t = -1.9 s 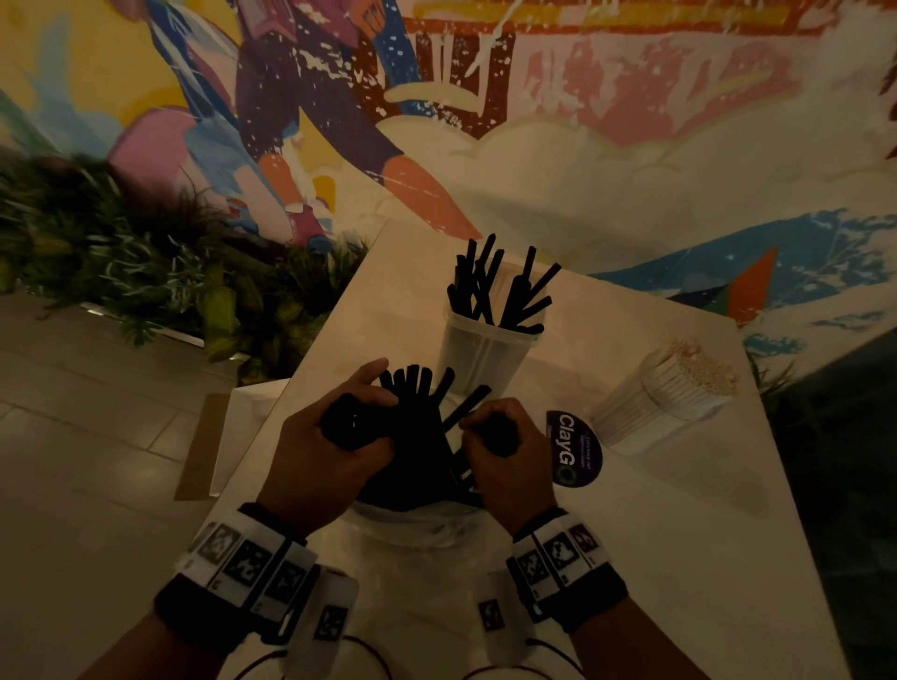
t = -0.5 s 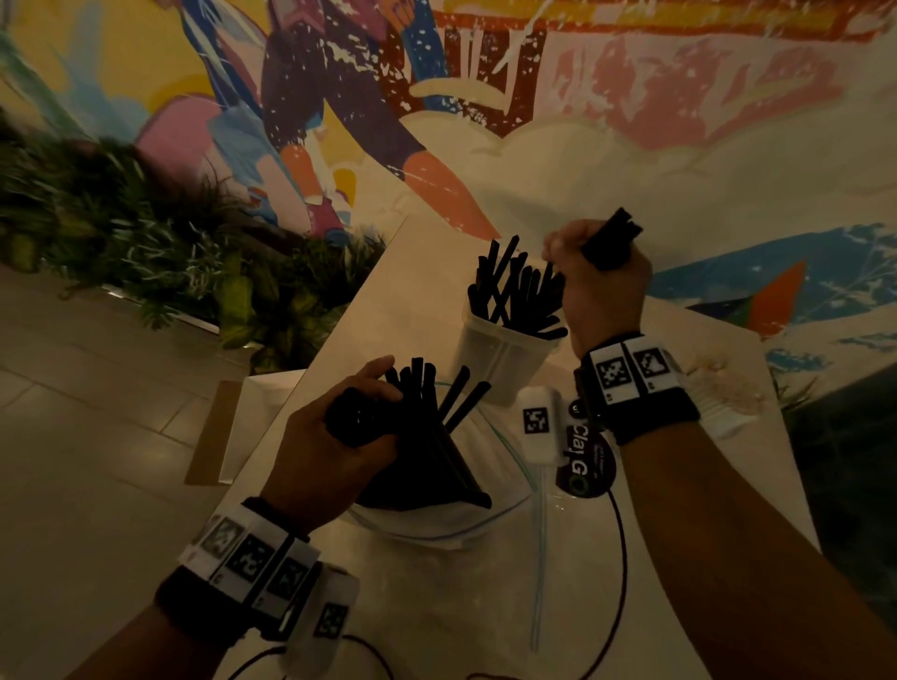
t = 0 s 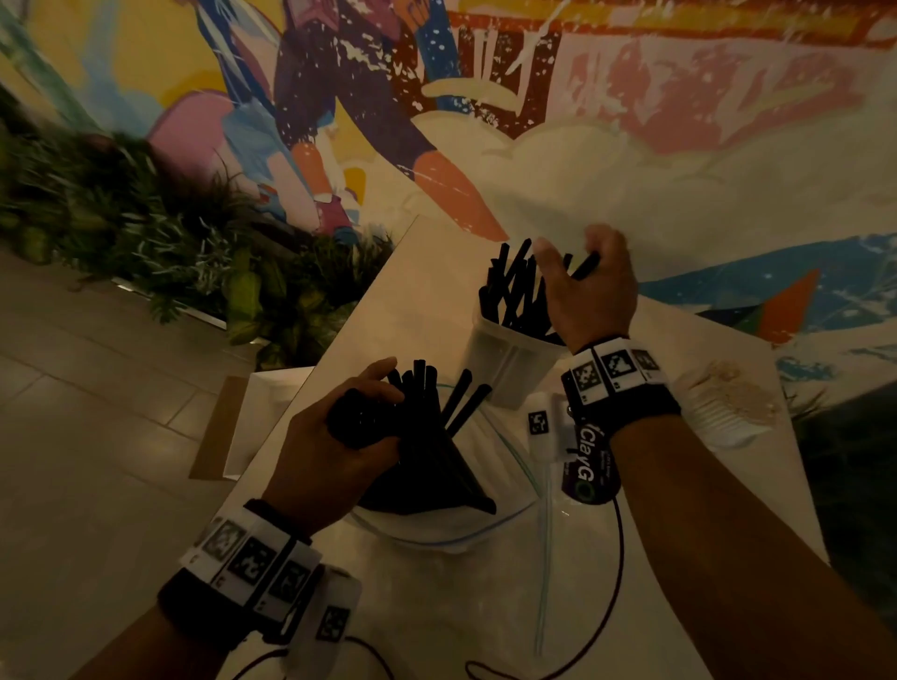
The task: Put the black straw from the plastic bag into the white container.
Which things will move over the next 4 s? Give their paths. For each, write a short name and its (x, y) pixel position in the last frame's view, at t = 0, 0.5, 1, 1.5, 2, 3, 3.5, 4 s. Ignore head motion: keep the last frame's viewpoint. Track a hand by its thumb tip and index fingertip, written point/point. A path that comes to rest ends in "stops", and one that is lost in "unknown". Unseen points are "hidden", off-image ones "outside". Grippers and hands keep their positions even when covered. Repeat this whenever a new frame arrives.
small bunch of black straws: hidden hidden hidden hidden hidden (519, 431) (487, 456) (532, 445)
left hand: (406, 442)/(402, 401) (402, 441)/(395, 399) (405, 443)/(397, 401) (413, 445)/(405, 407) (423, 456)/(417, 411) (422, 462)/(410, 416) (419, 462)/(410, 415) (416, 457)/(410, 418)
right hand: (542, 239)/(575, 236) (534, 250)/(603, 208) (521, 253)/(546, 241) (520, 450)/(510, 432) (425, 496)/(441, 412) (470, 419)/(505, 428) (451, 449)/(473, 461) (493, 429)/(500, 434)

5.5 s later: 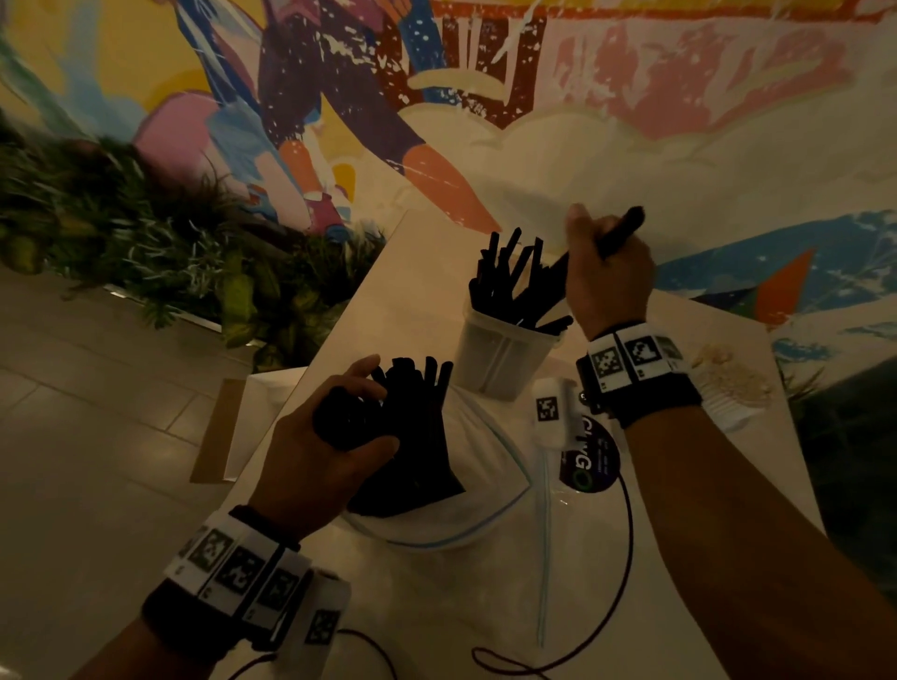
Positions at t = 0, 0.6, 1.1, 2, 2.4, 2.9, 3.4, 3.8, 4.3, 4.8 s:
large bundle of black straws: (394, 437) (393, 435) (399, 433) (409, 438) (385, 438) (402, 446) (406, 452) (413, 445) (414, 445) (405, 447)
small bunch of black straws: (572, 269) (539, 290) hidden hidden hidden hidden hidden hidden hidden hidden
small bunch of black straws: hidden hidden hidden hidden (432, 420) (467, 444) (509, 450) (506, 454) (573, 423) (730, 223)
left hand: (402, 445)/(385, 403) (396, 442)/(384, 399) (403, 443)/(390, 398) (405, 449)/(404, 410) (400, 460)/(396, 416) (402, 454)/(405, 418) (403, 458)/(403, 415) (408, 450)/(409, 414) (403, 450)/(407, 414) (396, 449)/(399, 412)
right hand: (573, 204)/(569, 256) (543, 254)/(556, 248) (500, 262)/(517, 254) (443, 463)/(474, 392) (412, 436)/(409, 374) (434, 454)/(437, 438) (469, 449)/(482, 457) (474, 452)/(470, 466) (517, 422)/(546, 433) (635, 216)/(685, 210)

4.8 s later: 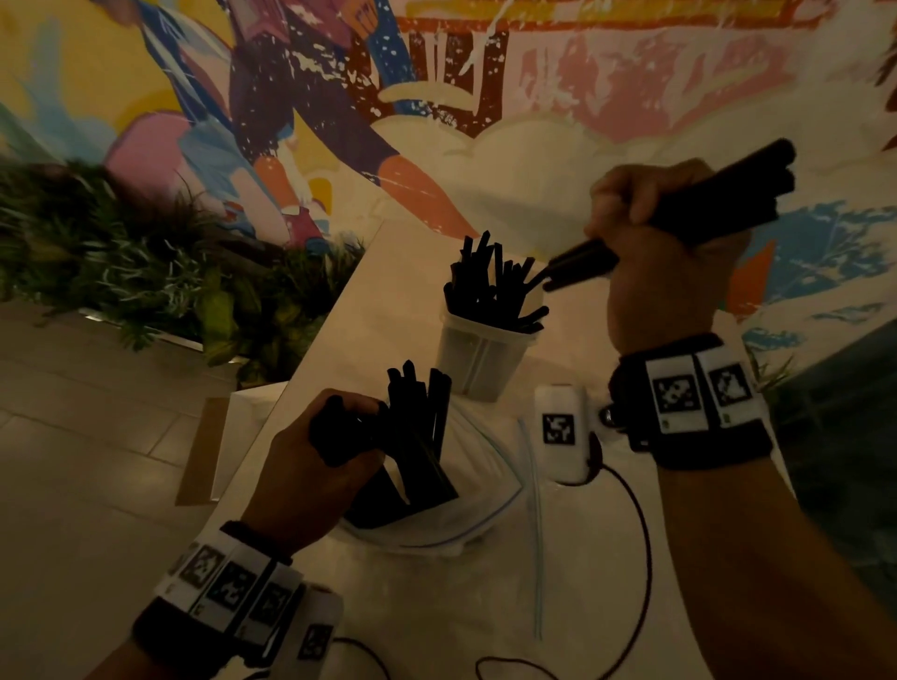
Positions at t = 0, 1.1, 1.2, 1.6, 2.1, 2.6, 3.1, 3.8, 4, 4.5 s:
small bunch of black straws: (673, 217) (524, 285) hidden hidden hidden hidden hidden hidden hidden hidden
small bunch of black straws: hidden hidden hidden hidden hidden hidden (445, 427) (492, 434) (493, 435) (482, 452)
left hand: (378, 452)/(379, 415) (376, 452)/(374, 415) (376, 452)/(374, 415) (379, 452)/(378, 414) (381, 463)/(382, 429) (393, 471)/(387, 382) (409, 451)/(406, 409) (389, 455)/(389, 421) stops
right hand: (590, 214)/(630, 207) (516, 254)/(534, 228) (509, 256)/(518, 258) (503, 262)/(537, 222) (441, 462)/(455, 422) (405, 452)/(403, 400) (422, 439)/(412, 392) (466, 432)/(477, 407) (464, 431)/(476, 400) (452, 452)/(452, 461)

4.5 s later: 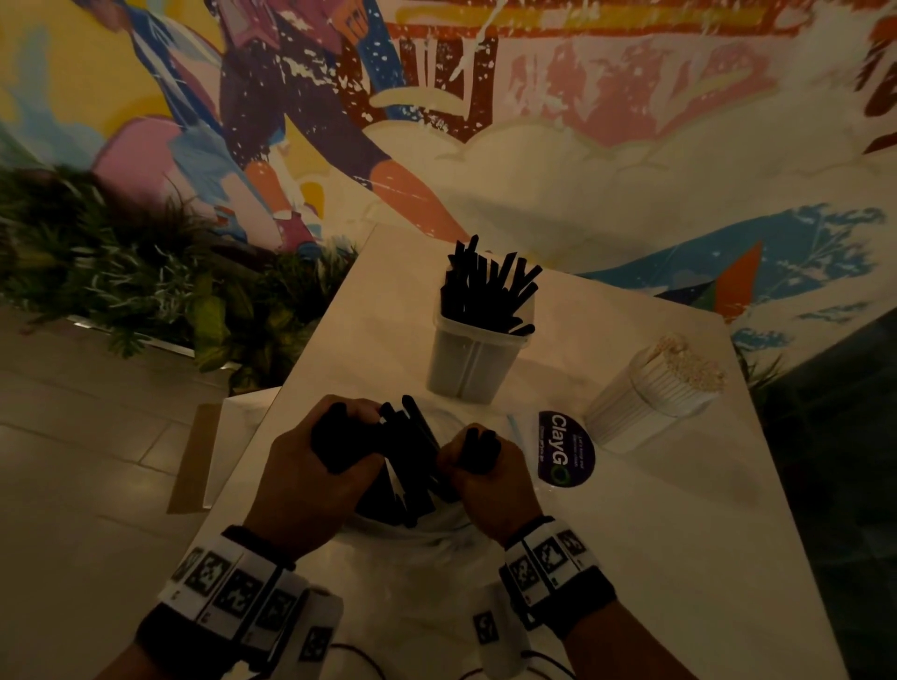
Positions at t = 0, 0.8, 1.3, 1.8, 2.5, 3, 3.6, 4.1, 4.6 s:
small bunch of black straws: (475, 454) (688, 251) (559, 270) (549, 288) hidden hidden hidden hidden hidden
small bunch of black straws: hidden hidden hidden hidden hidden hidden (425, 452) (432, 458) (452, 458)
left hand: (379, 457)/(379, 425) (385, 457)/(380, 424) (377, 449)/(375, 421) (379, 446)/(375, 411) (377, 447)/(371, 418) (379, 446)/(379, 407) (393, 474)/(382, 373) (403, 471)/(394, 420) (403, 466)/(391, 433)
right hand: (445, 455)/(445, 464) (595, 244)/(653, 227) (533, 260)/(541, 249) (555, 214)/(607, 192) (479, 280)/(499, 254) (430, 511)/(445, 408) (405, 459)/(397, 427) (412, 464)/(412, 450) (413, 457)/(436, 465)

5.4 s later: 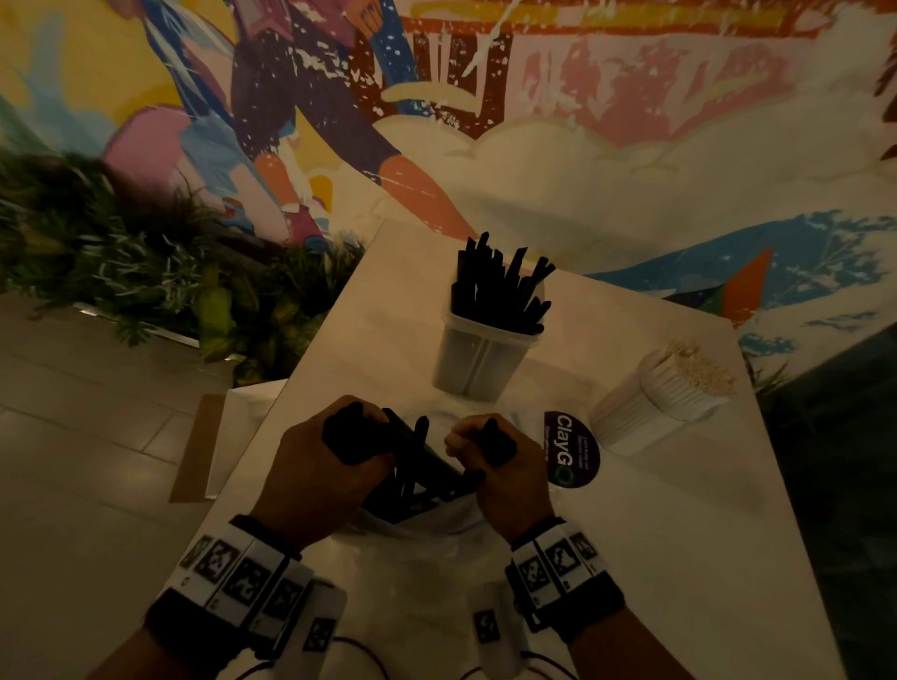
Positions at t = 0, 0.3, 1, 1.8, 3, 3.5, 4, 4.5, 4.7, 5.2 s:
small bunch of black straws: (488, 447) (493, 451) (622, 332) (566, 270) hidden hidden hidden hidden hidden hidden
small bunch of black straws: hidden hidden hidden hidden hidden hidden (434, 463) (445, 451) (459, 437) (471, 448)
right hand: (453, 437)/(453, 439) (457, 444)/(463, 446) (563, 299)/(569, 309) (584, 206)/(552, 253) (543, 471)/(518, 394) (426, 494)/(461, 402) (398, 479)/(423, 397) (418, 446)/(424, 440) (422, 423)/(438, 427) (433, 445)/(442, 453)

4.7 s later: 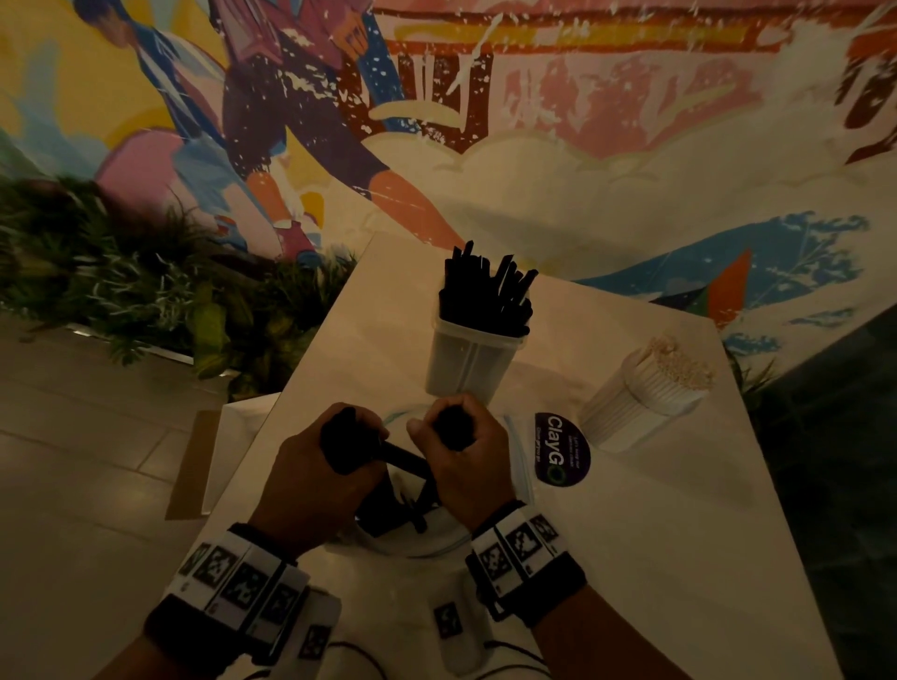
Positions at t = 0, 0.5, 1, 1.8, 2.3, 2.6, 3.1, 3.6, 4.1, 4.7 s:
small bunch of black straws: (450, 435) (462, 447) (527, 408) (546, 261) (536, 267) (552, 245) (533, 272) hidden hidden hidden
right hand: (413, 423)/(430, 426) (426, 446)/(435, 454) (480, 395)/(504, 402) (508, 247)/(531, 248) (527, 195)/(516, 248) (548, 163)/(535, 217) (514, 213)/(578, 191) (481, 234)/(505, 207) (489, 254)/(496, 236) (400, 517)/(417, 420)

